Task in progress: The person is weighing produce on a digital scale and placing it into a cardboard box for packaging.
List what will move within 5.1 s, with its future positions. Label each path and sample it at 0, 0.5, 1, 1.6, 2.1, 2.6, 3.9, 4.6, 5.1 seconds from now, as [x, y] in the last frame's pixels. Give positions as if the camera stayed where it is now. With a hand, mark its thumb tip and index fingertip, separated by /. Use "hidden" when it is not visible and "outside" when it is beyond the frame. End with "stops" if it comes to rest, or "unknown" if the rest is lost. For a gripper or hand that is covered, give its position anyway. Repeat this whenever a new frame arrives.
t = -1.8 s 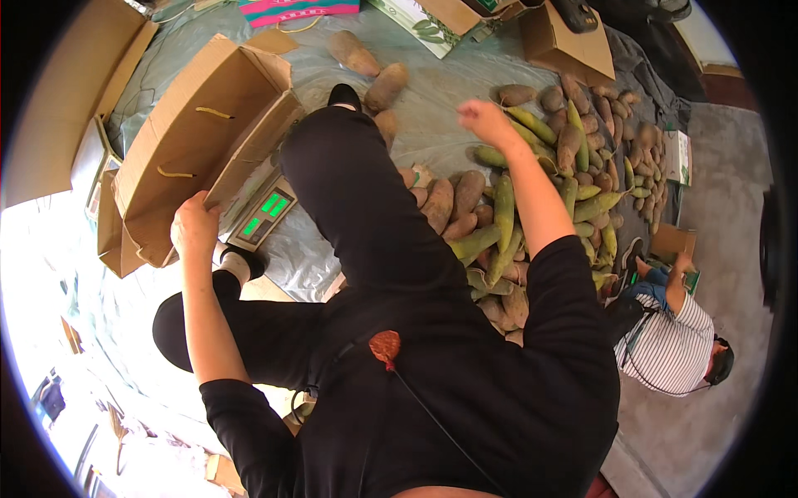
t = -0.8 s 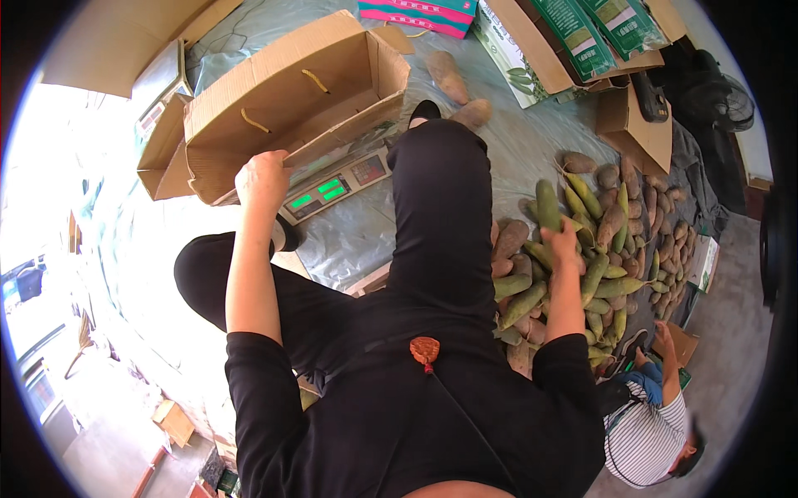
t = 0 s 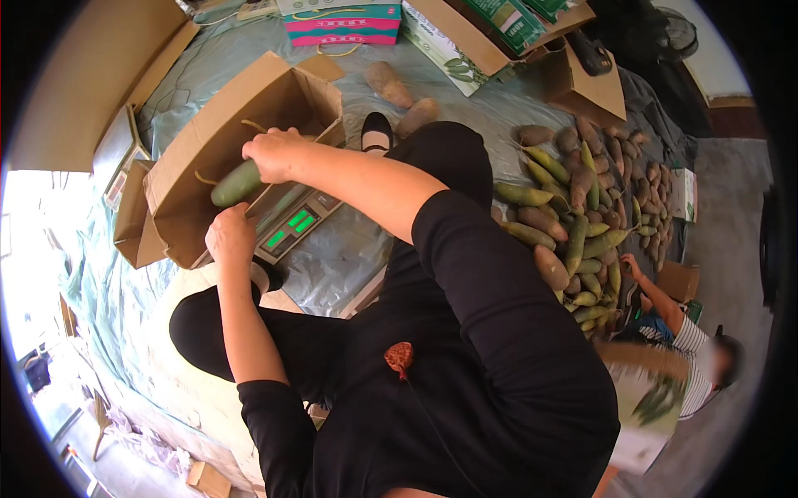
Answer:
green radish: [494, 271] [494, 271] [494, 271] [493, 249] [482, 72] [265, 142] hidden [285, 142] [285, 142]
green radish: [512, 285] [512, 285] [512, 285] [512, 285] [512, 285] hidden [497, 290] [508, 208] [278, 77]
right hand: [265, 177]/[250, 158] [463, 98]/[461, 80] [504, 249]/[515, 241] [490, 250]/[496, 233] [515, 78]/[531, 47] [259, 131]/[267, 105] [503, 272]/[517, 280] [506, 229]/[519, 207] [319, 97]/[291, 61]

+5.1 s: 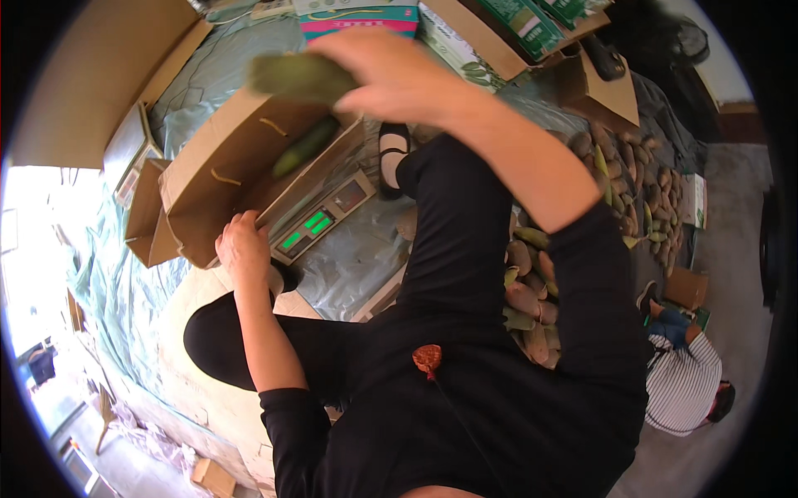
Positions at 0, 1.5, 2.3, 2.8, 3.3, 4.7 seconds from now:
green radish: [303, 77] hidden [278, 178] stops
green radish: hidden [487, 291] [491, 216] [483, 78] [266, 181] hidden
right hand: [344, 99]/[316, 62] [503, 271]/[505, 282] [488, 245]/[498, 230] [507, 84]/[538, 51] [269, 169]/[275, 123] [525, 237]/[531, 247]

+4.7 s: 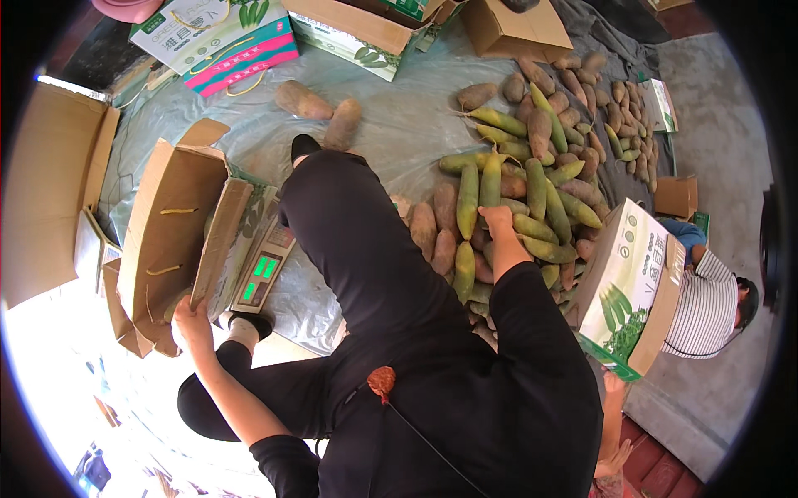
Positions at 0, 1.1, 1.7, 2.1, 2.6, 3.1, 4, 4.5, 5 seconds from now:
green radish: [490, 184] [192, 163] [206, 252] stops
green radish: [468, 199] [468, 199] [468, 199] [468, 199] [468, 199] [407, 153] [207, 111] [195, 225] [195, 225]
right hand: [479, 207]/[490, 214] [251, 157]/[218, 121] [255, 122]/[242, 98] [428, 175]/[431, 165] [415, 189]/[428, 174] [413, 185]/[423, 179] [263, 125]/[238, 78] [196, 167]/[172, 137] [450, 196]/[454, 180]

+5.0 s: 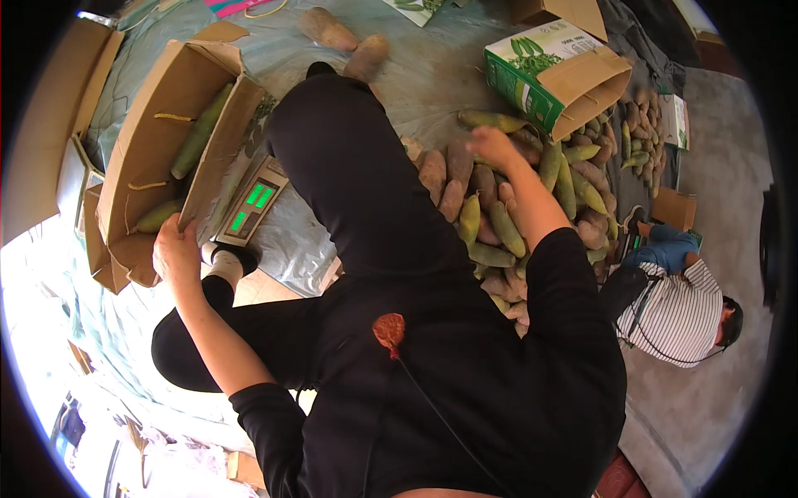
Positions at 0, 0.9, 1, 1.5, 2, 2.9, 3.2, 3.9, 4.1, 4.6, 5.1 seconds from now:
green radish: [470, 220] [472, 202] [475, 176] outside [196, 165] stops
green radish: [550, 164] [550, 164] [550, 164] [550, 164] [550, 164] [550, 164] [550, 164] [550, 165] [556, 165] [486, 63] [189, 148]
left hand: [192, 225]/[180, 215] [193, 222]/[176, 207] [191, 225]/[165, 205] [192, 230]/[135, 211] [195, 227]/[134, 208] [188, 229]/[136, 206] [187, 228]/[135, 207] [193, 229]/[141, 207] [193, 229]/[141, 207] [194, 226]/[140, 207] [193, 224]/[135, 210]
right hand: [466, 148]/[472, 133] [472, 190]/[475, 167] [477, 170]/[478, 145] outside [327, 28]/[320, 11] [436, 220]/[439, 216] [489, 191]/[494, 186] [533, 194]/[536, 196] [546, 177]/[546, 180] [563, 24]/[547, 27] [197, 7]/[203, 2]

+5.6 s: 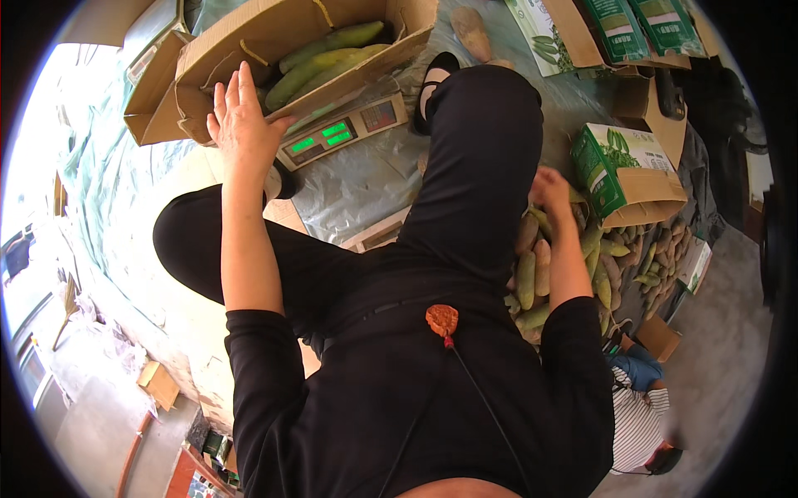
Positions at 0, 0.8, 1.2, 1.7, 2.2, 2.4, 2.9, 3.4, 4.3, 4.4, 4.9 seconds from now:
open cardboard box with yellow rope handles: [305, 62] [305, 62] [305, 62] [305, 62] [305, 62] [305, 62] [305, 62] [294, 51] [189, 116] [163, 161] [239, 304]
right hand: [533, 175]/[534, 170] [495, 212]/[490, 215] [489, 216]/[488, 218] [505, 201]/[495, 200] [516, 187]/[508, 187] [535, 148]/[529, 145] outside [425, 5]/[452, 7] [266, 0]/outside [198, 52]/[216, 36] [213, 241]/[214, 232]

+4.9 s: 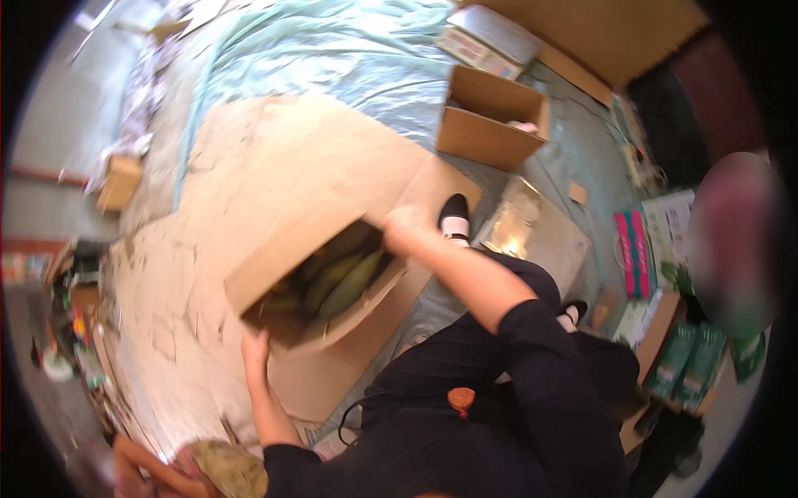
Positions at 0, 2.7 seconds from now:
left hand: [265, 331]/[262, 333] [731, 363]/[731, 357]
right hand: [393, 240]/[397, 234] [644, 398]/[649, 395]

